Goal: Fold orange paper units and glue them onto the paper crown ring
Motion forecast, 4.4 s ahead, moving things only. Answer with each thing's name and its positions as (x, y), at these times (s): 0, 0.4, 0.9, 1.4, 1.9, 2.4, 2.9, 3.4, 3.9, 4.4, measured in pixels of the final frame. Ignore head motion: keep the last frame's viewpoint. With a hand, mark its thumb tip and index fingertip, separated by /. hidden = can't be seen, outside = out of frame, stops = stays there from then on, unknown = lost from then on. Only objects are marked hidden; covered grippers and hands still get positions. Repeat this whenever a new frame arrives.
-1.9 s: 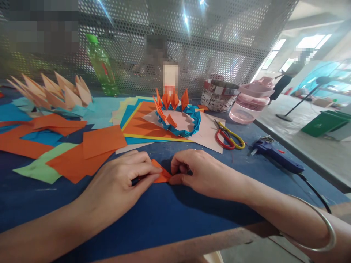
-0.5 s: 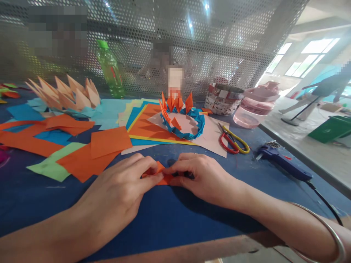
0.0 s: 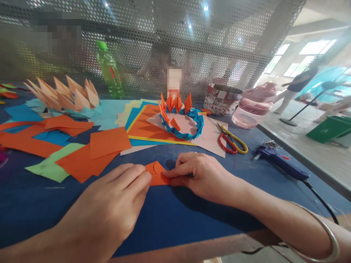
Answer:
small folded orange paper unit: (158, 175) (159, 172) (154, 175) (156, 180) (153, 190) (152, 197) (157, 179) (161, 176) (168, 179) (166, 182)
left hand: (136, 195)/(150, 190) (140, 193)/(163, 187) (134, 186)/(141, 198) (158, 166)/(162, 156) (158, 170)/(155, 175) (161, 182)/(161, 183) (159, 169)/(163, 157) (159, 175)/(156, 150) (148, 180)/(164, 169) (146, 189)/(166, 190)
right hand: (171, 180)/(160, 178) (171, 181)/(160, 179) (171, 181)/(160, 177) (172, 178)/(160, 173) (173, 178)/(175, 179) (172, 179)/(170, 174) unknown

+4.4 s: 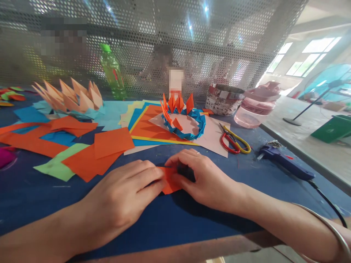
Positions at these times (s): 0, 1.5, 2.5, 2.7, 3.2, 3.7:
small folded orange paper unit: (170, 180) (167, 178) (169, 178) (168, 177) (165, 181) (163, 178)
left hand: (151, 188)/(170, 189) (162, 182)/(165, 180) (164, 176)/(158, 185) (166, 176)/(159, 185) (161, 174)/(161, 184) (145, 184)/(157, 189)
right hand: (179, 176)/(168, 169) (177, 183)/(178, 187) (179, 176)/(181, 183) (175, 177)/(181, 181) (174, 179)/(167, 177) (173, 179)/(169, 182)

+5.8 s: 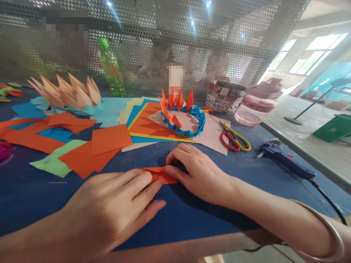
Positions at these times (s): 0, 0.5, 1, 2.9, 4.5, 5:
left hand: (158, 197)/(163, 186) (159, 199)/(161, 189) (158, 196)/(161, 186) (151, 207)/(162, 199) unknown
right hand: (167, 167)/(169, 167) (171, 174)/(164, 168) (171, 173)/(161, 178) (168, 178)/(174, 183) (172, 172)/(171, 174) (174, 168)/(171, 163)

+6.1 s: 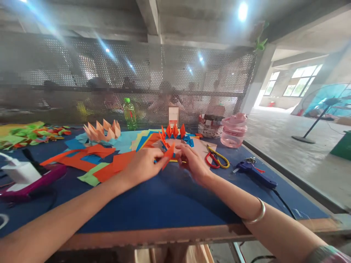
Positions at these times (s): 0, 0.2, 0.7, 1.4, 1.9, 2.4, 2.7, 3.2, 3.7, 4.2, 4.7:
small folded orange paper unit: (168, 155) (163, 147) (167, 154) (166, 159) (159, 153) (153, 153) (148, 151) stops
blue hot glue gun: (256, 173) (256, 173) (256, 173) (256, 173) (249, 166) (236, 154) (179, 146) (167, 160) stops
left hand: (170, 160)/(167, 165) (168, 150)/(167, 155) (169, 159)/(168, 159) (167, 157)/(166, 156) (160, 149)/(159, 147) (157, 148)/(154, 148) (152, 146)/(149, 147) stops
right hand: (179, 148)/(175, 152) (170, 156)/(171, 163) (165, 166)/(170, 174) (170, 169)/(173, 172) (247, 170)/(245, 163) (235, 161)/(237, 154) (177, 153)/(177, 153) (165, 168)/(172, 173) (164, 168)/(171, 174) stops

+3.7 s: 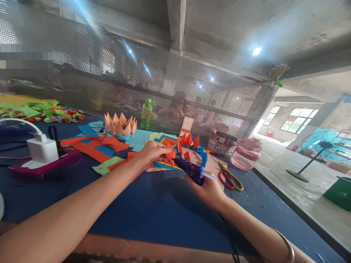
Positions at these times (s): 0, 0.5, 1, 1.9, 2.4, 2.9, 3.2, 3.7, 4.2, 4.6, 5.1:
small folded orange paper unit: (170, 155) (170, 155) (170, 154) (170, 155) (169, 152) (168, 152) stops
blue hot glue gun: (191, 169) (191, 169) (191, 169) (190, 169) (189, 169) (190, 170) (189, 171) (189, 171) (225, 170) (252, 185) hidden
left hand: (175, 150)/(171, 151) (175, 150)/(172, 152) (175, 149)/(170, 150) (175, 150)/(171, 152) (175, 148)/(170, 149) (173, 146)/(169, 147) (171, 145)/(170, 146) (171, 144)/(168, 146) (172, 142)/(168, 143) stops
right hand: (186, 176)/(192, 183) (187, 175)/(194, 184) (187, 176)/(194, 185) (188, 178)/(197, 185) (188, 179)/(197, 185) (188, 180)/(196, 185) (187, 180)/(195, 185) (187, 181)/(195, 186) (219, 176)/(222, 170) (247, 190)/(255, 190) unknown

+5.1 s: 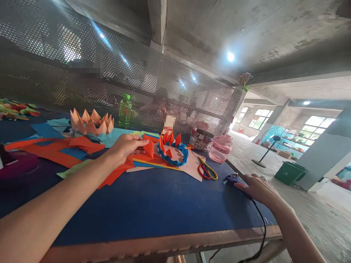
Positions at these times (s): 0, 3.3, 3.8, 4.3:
blue paper crown ring with orange spikes: (173, 151) (159, 166) stops

